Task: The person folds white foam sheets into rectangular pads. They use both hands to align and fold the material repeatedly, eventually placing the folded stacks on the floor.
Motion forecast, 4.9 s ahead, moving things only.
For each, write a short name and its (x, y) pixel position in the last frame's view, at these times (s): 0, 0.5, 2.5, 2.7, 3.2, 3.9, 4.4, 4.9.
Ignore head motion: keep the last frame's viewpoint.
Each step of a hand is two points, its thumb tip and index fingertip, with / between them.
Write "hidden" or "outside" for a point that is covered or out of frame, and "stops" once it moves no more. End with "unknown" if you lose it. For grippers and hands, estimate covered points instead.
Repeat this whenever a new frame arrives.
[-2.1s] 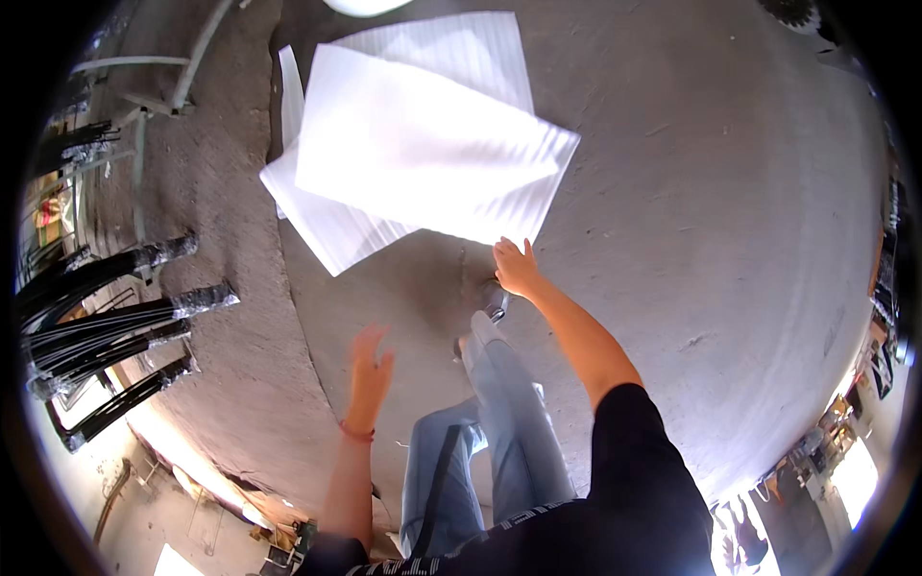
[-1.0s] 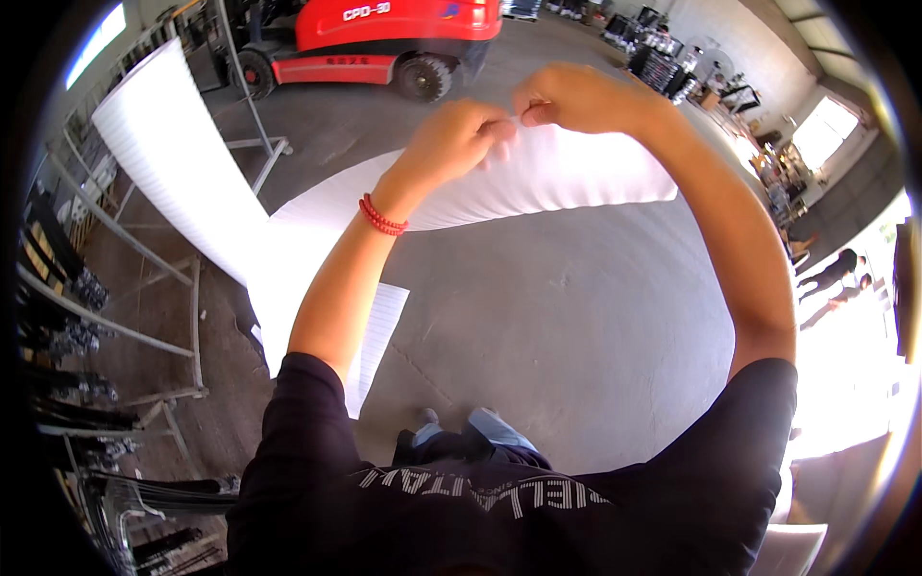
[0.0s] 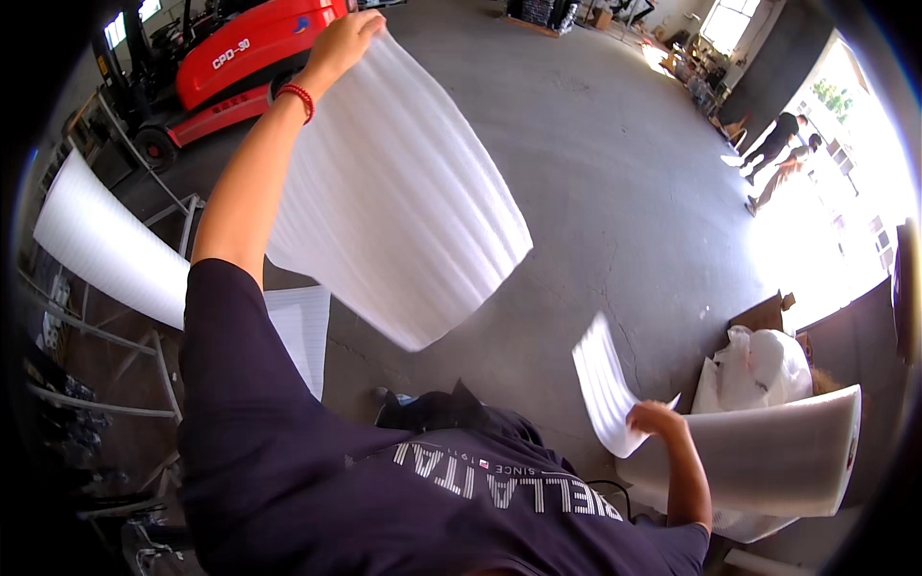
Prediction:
white foam sheet: (396, 202) (506, 278) (477, 204) (496, 201) (503, 231) (483, 198) (424, 181) (572, 171)
stack of white foam strips: (608, 389) (630, 304) (570, 246) (589, 271) (596, 230) (578, 190) (537, 383) (633, 243)
left hand: (389, 22)/(386, 28) (630, 163)/(616, 171) (603, 126)/(591, 134) (536, 130)/(527, 136) (551, 127)/(551, 129) (540, 106)/(528, 120) (449, 28)/(441, 39) (665, 140)/(659, 142)
right hand: (635, 426)/(632, 430) (629, 219)/(626, 212) (586, 176)/(586, 170) (613, 179)/(615, 172) (563, 145)/(558, 139) (555, 119)/(550, 117) (563, 419)/(561, 422) (650, 194)/(649, 191)

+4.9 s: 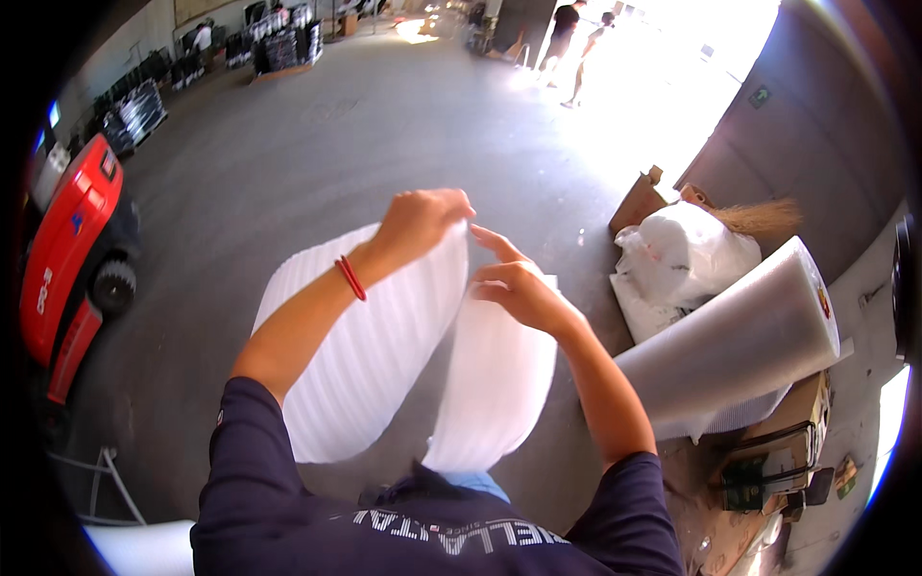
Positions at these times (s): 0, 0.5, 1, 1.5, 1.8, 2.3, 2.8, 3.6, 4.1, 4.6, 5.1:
white foam sheet: (372, 338) (527, 181) (561, 122) (583, 94) (594, 79) (596, 60) (589, 58) (607, 59) (628, 54) stops
stack of white foam strips: (493, 374) (602, 211) (605, 131) (610, 102) (616, 85) (614, 62) (610, 98) (650, 92) (645, 65) (644, 61) (639, 52)
left hand: (465, 205)/(457, 210) (566, 123)/(561, 125) (583, 94)/(581, 97) (599, 80)/(597, 83) (608, 72)/(607, 73) (609, 52)/(608, 54) (603, 38)/(600, 40) (613, 40)/(611, 42) (641, 54)/(640, 53) (636, 50)/(633, 51) (632, 49)/(631, 49)
right hand: (481, 294)/(477, 288) (613, 148)/(612, 146) (591, 99)/(586, 97) (605, 82)/(605, 83) (613, 75)/(613, 73) (613, 53)/(613, 52) (614, 108)/(615, 107) (645, 88)/(645, 89) (642, 60)/(642, 59) (643, 56)/(643, 55) (633, 49)/(632, 48)

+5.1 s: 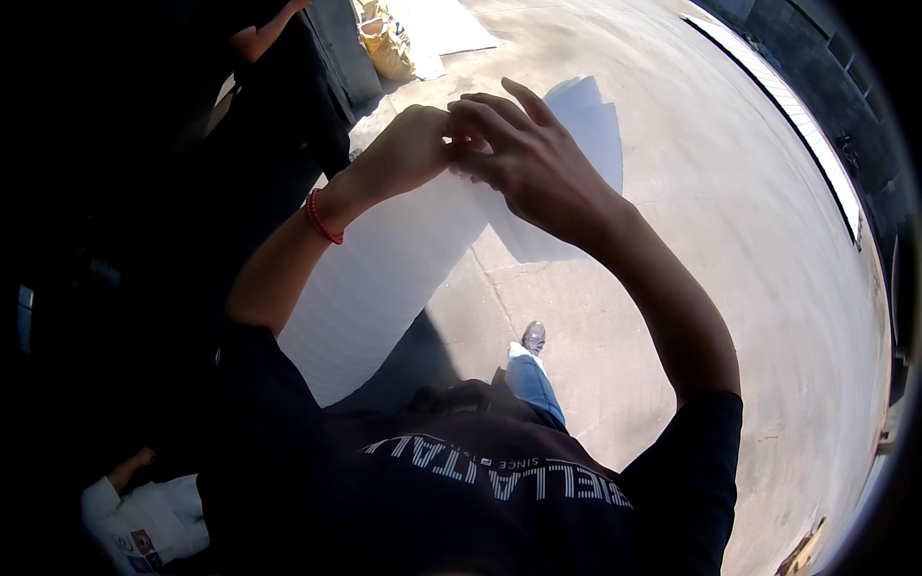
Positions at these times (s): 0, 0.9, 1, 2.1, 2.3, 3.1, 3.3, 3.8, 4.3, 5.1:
white foam sheet: (382, 274) outside outside outside outside outside outside outside (453, 13) (501, 35)
stack of white foam strips: (569, 166) outside outside outside outside outside outside (617, 83) outside outside
left hand: (476, 147)/(471, 149) outside outside outside outside outside outside outside (385, 31)/(383, 32) (485, 35)/(479, 54)
right hand: (480, 160)/(456, 156) outside outside outside outside outside outside (614, 88)/(614, 90) outside (463, 14)/(455, 25)

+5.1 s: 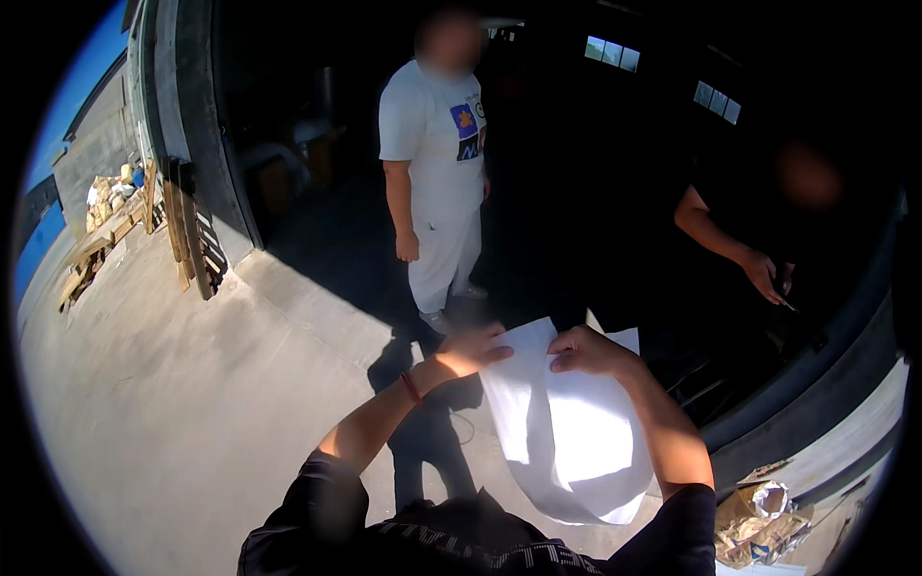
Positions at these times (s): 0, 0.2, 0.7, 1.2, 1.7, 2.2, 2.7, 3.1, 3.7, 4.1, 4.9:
white foam sheet: (530, 410) (538, 395) (556, 427) (493, 406) (491, 404) (556, 490) (551, 495) (556, 499) (555, 505) (539, 521) (759, 491)
stack of white foam strips: (598, 425) (620, 415) (602, 422) (602, 390) (684, 411) (612, 460) (605, 468) (603, 473) (601, 479) (590, 493) hidden
left hand: (509, 349)/(500, 341) (500, 336)/(494, 338) (524, 339)/(522, 333) (452, 340)/(446, 337) (427, 344)/(420, 341) (525, 417)/(529, 411) (526, 431)/(525, 430) (532, 437)/(540, 427) (530, 449)/(539, 436) (521, 453)/(530, 446) unknown
right hand: (552, 369)/(547, 362) (579, 350)/(575, 344) (539, 366)/(539, 359) (565, 398)/(567, 396) (661, 431)/(654, 427) (558, 427)/(554, 426) (554, 437)/(546, 437) (558, 437)/(555, 438) (556, 444)/(556, 446) (559, 455)/(557, 453) (801, 472)/(817, 452)

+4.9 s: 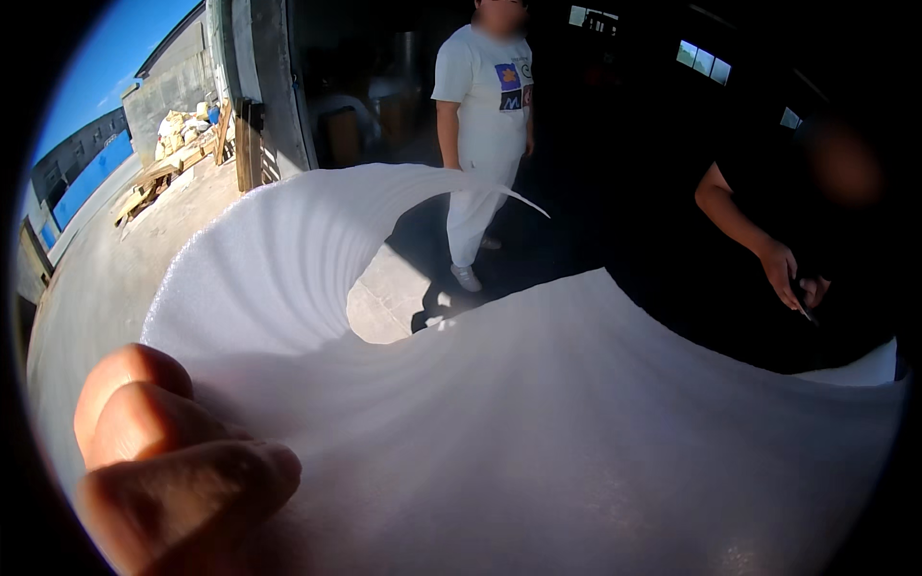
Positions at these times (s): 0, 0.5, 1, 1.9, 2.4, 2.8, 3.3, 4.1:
white foam sheet: (346, 317) (510, 234) (578, 257) (510, 291) (504, 300) (466, 304) (425, 314) (397, 306)
stack of white foam strips: hidden hidden (683, 295) (584, 245) (565, 271) (546, 299) (518, 330) (526, 364)
right hand: (748, 527)/(785, 493) (805, 459)/(842, 390) (666, 288)/(695, 226) (529, 190)/(552, 202) (501, 199)/(521, 206) (511, 241)/(521, 240) (506, 270)/(504, 269) (505, 324)/(504, 317)

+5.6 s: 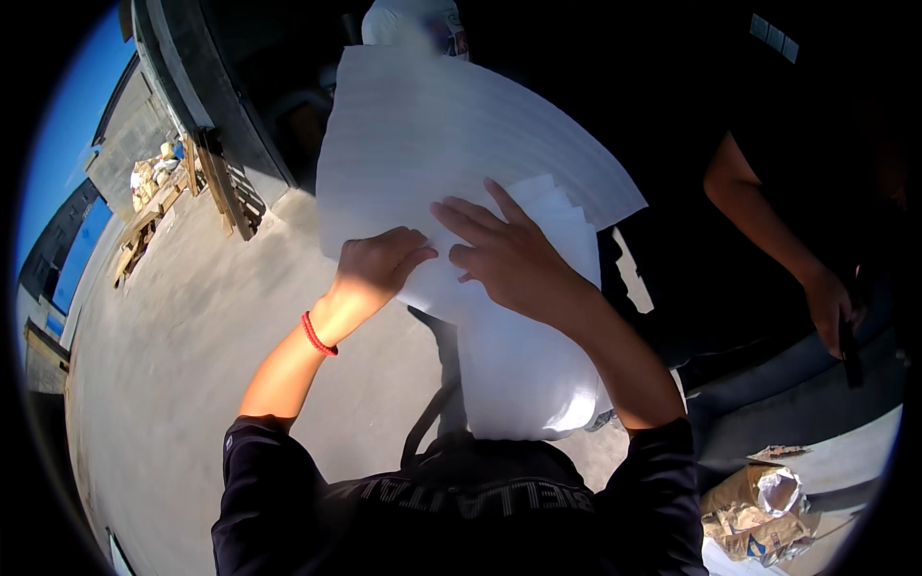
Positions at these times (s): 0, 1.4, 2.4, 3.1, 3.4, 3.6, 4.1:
white foam sheet: (439, 151) (513, 171) (310, 132) (417, 300) (390, 368) (381, 408) (394, 410)
stack of white foam strips: (530, 331) (491, 353) (591, 414) (560, 350) (556, 416) (564, 429) (618, 457)
left hand: (428, 252)/(420, 249) (427, 248)/(413, 262) (292, 193)/(292, 188) (394, 347)/(390, 349) (369, 407)/(368, 408) (357, 423)/(356, 425) (353, 441)/(354, 443)
right hand: (467, 270)/(471, 265) (447, 276)/(443, 266) (597, 415)/(596, 414) (526, 341)/(525, 329) (564, 367)/(562, 356) (577, 377)/(575, 364) (574, 389)/(573, 380)

